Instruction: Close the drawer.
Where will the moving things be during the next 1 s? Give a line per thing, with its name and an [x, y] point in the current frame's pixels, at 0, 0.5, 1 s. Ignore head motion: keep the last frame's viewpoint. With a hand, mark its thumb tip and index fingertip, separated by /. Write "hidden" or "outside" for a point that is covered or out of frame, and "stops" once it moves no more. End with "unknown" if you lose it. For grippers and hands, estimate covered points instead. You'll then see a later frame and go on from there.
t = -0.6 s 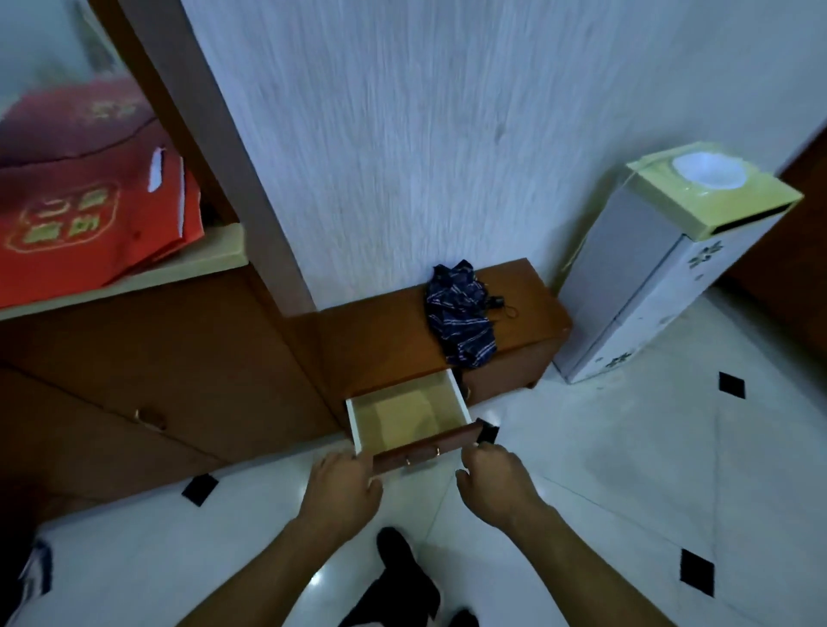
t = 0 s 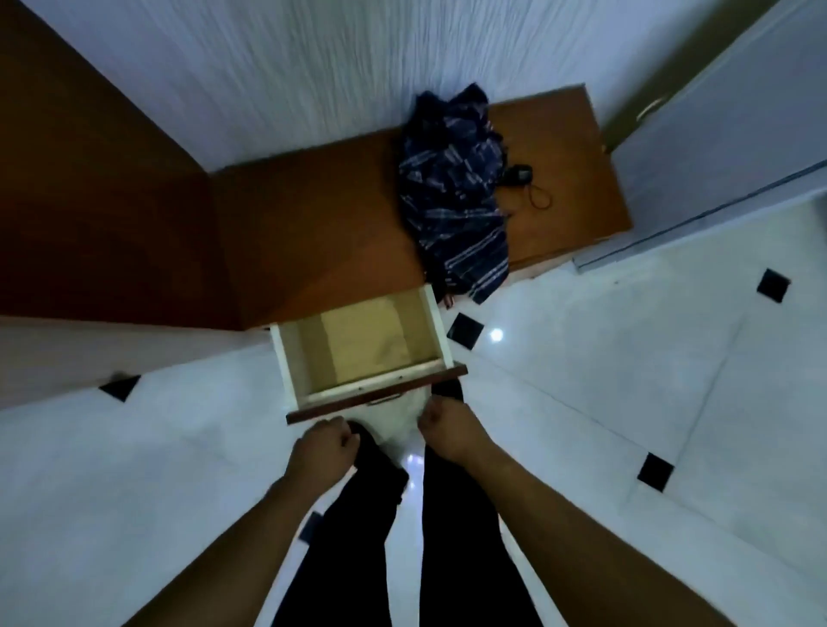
wooden drawer with white sides: [370, 354] [368, 356] [367, 316]
left hand: [356, 433]/[347, 448] [360, 419]/[358, 406] [345, 320]/[341, 311]
right hand: [424, 420]/[429, 433] [431, 396]/[430, 385] [400, 307]/[397, 304]

